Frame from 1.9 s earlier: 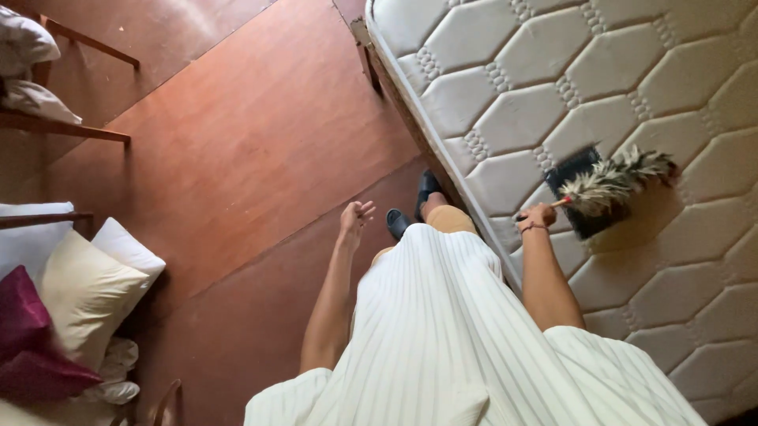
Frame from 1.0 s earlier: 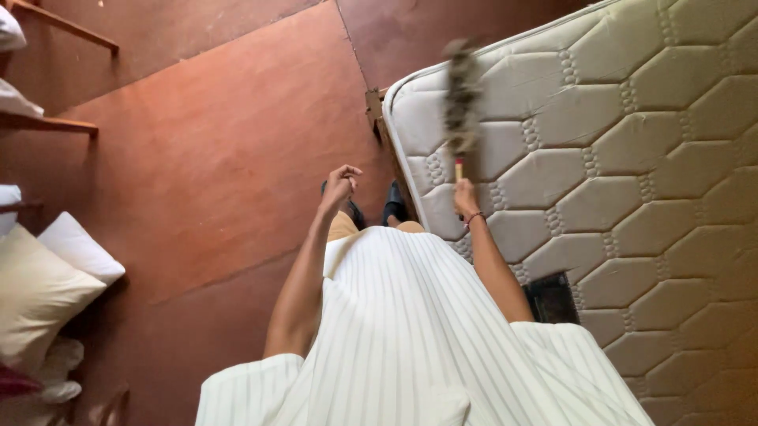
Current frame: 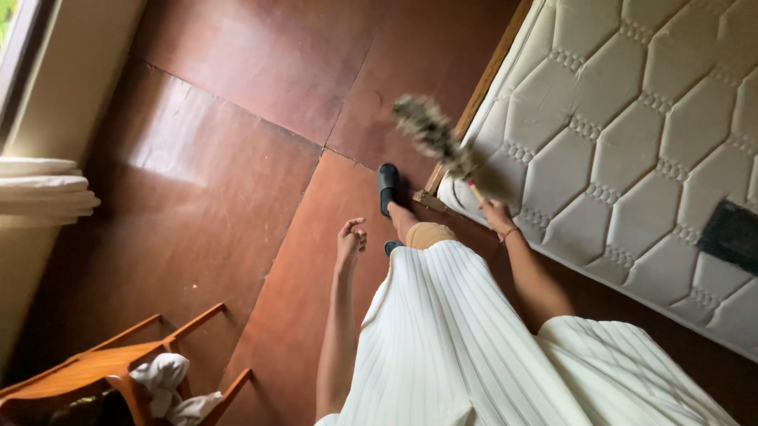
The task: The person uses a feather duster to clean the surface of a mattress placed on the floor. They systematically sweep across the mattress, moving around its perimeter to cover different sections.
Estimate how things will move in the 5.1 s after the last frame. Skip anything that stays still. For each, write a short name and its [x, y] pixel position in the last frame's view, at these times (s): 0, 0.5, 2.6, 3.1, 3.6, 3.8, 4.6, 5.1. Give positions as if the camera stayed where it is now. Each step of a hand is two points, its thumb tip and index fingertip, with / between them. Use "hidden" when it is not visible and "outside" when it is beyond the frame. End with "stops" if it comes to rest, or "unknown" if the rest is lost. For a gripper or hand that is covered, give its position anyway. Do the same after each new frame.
feather duster: [441, 144] [503, 104] [622, 165] outside [627, 68] outside outside outside
left hand: [356, 238]/[361, 220] [342, 153]/[351, 141] outside outside outside outside outside outside
right hand: [479, 198]/[479, 207] [500, 170]/[494, 180] [547, 144]/[544, 140] [530, 1]/[526, 13] [532, 37]/[554, 55] outside outside outside

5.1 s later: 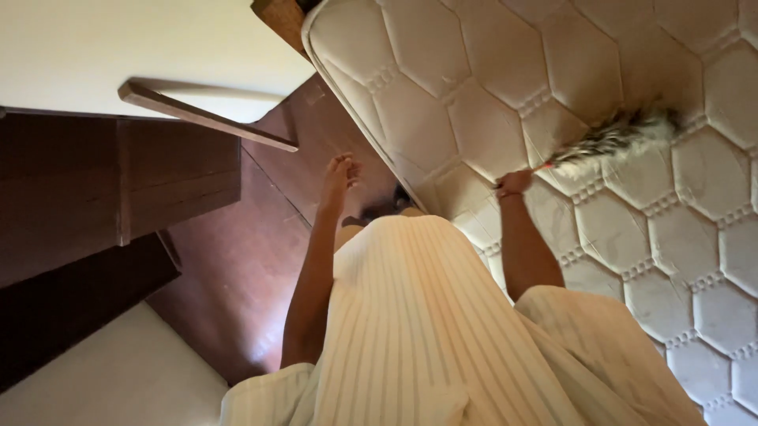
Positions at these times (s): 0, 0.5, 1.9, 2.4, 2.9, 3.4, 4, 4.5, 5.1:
feather duster: [598, 143] [381, 90] [445, 34] [604, 113] [394, 3] [659, 165] outside [466, 44] [532, 171]
left hand: [348, 159]/[351, 154] [344, 140]/[349, 136] [328, 67]/[333, 69] [363, 62]/[364, 65] [385, 63]/[382, 67] [391, 69]/[383, 60] [379, 75]/[372, 65] [352, 83]/[344, 74] [317, 86]/[317, 89]
right hand: [507, 163]/[507, 163] [432, 168]/[431, 163] [421, 127]/[422, 128] [531, 159]/[527, 159] [425, 77]/[425, 82] [590, 159]/[580, 157] [485, 94]/[481, 82] [429, 142]/[436, 129] [457, 178]/[453, 177]

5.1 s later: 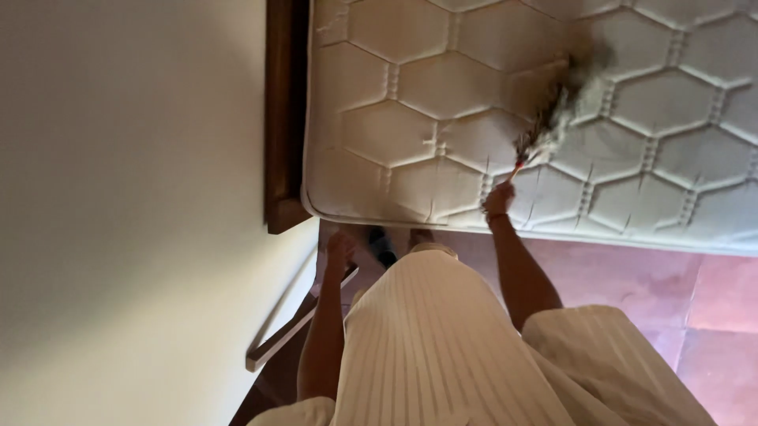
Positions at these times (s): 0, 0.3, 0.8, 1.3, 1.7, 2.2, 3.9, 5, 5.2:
feather duster: [548, 121] [337, 207] [632, 270] [456, 162] [392, 206] [533, 59] outside [464, 64] outside
left hand: [345, 229]/[345, 229] [337, 238]/[337, 236] [349, 239]/[348, 235] [431, 230]/[431, 230] [492, 236]/[488, 237] [497, 180]/[482, 170] [568, 55]/[520, 21] [549, 36]/[531, 15] [546, 50]/[498, 12]
right hand: [497, 181]/[493, 183] [407, 244]/[404, 239] [544, 268]/[544, 262] [471, 255]/[471, 254] [497, 248]/[494, 241] [594, 156]/[588, 165] [580, 90]/[576, 109] [601, 114]/[596, 125] [732, 194]/[729, 193]

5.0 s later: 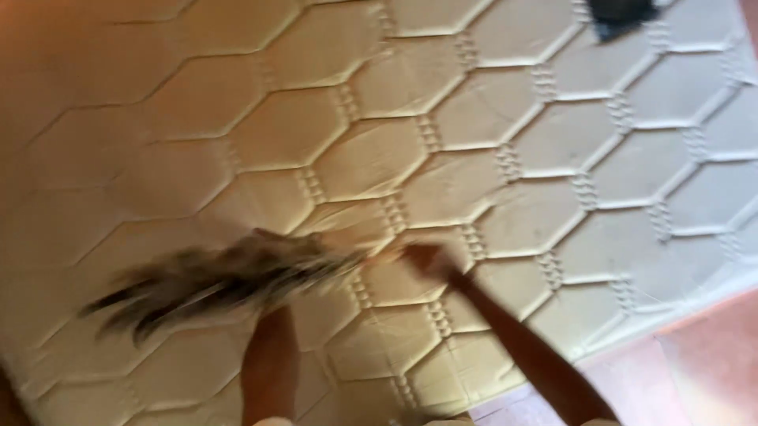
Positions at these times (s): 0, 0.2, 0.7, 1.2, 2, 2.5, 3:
feather duster: [255, 278] [684, 196] [279, 212] [741, 187] [742, 210] [347, 193] [751, 241]
left hand: [304, 236]/[276, 229] [317, 237]/[250, 231] [384, 241]/[355, 237] [437, 238]/[378, 202] [436, 257]/[381, 219] [420, 245]/[408, 217] [399, 262]/[383, 241]
right hand: [418, 244]/[422, 252] [597, 234]/[594, 234] [436, 252]/[438, 252] [659, 206]/[646, 213] [667, 198]/[645, 198] [479, 261]/[479, 254] [694, 273]/[698, 266]

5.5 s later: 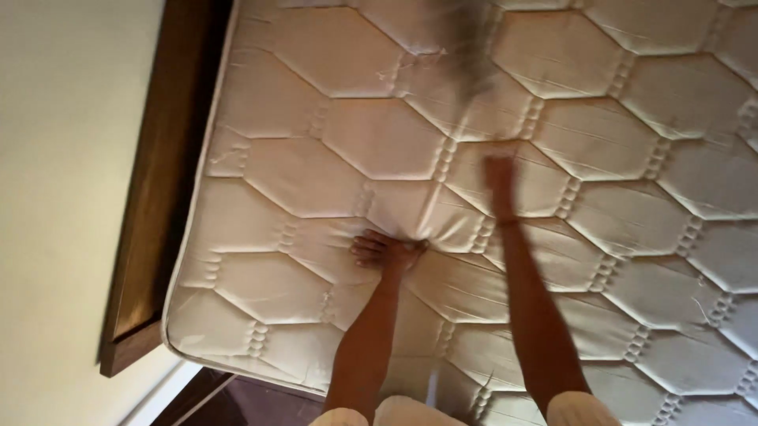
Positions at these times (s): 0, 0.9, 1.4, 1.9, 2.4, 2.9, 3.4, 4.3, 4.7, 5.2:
feather duster: [467, 59] [367, 169] outside [537, 338] outside outside outside outside outside outside
left hand: [425, 248]/[361, 231] [418, 242]/[369, 230] [408, 219]/[360, 207] [505, 388]/[473, 361] [566, 407]/[559, 375] [622, 405]/[612, 391] outside/[691, 422] outside outside outside
right hand: [489, 156]/[486, 157] [471, 252]/[462, 242] outside outside outside outside outside outside outside outside

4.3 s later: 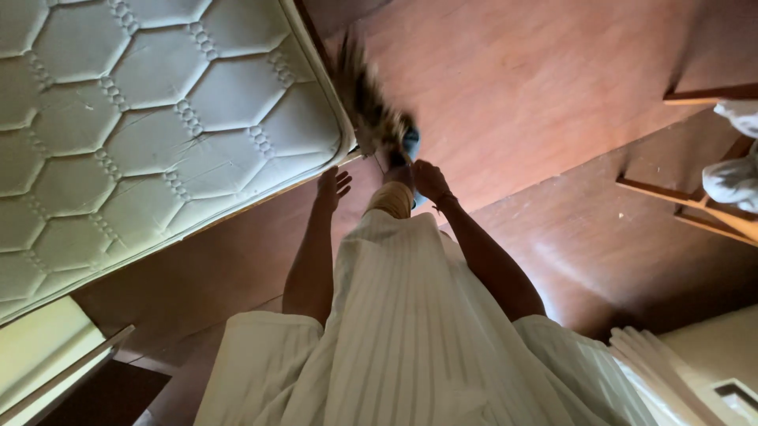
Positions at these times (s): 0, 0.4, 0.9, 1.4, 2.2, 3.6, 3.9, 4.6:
feather duster: [373, 109] [339, 97] outside outside outside outside outside outside
left hand: [337, 166]/[335, 167] [326, 139]/[328, 141] [296, 88]/[299, 90] [293, 59]/[296, 68] outside/[276, 4] outside outside outside
right hand: [413, 167]/[413, 172] [392, 140]/[393, 140] [346, 28]/[346, 37] [313, 2]/[318, 8] outside outside outside outside

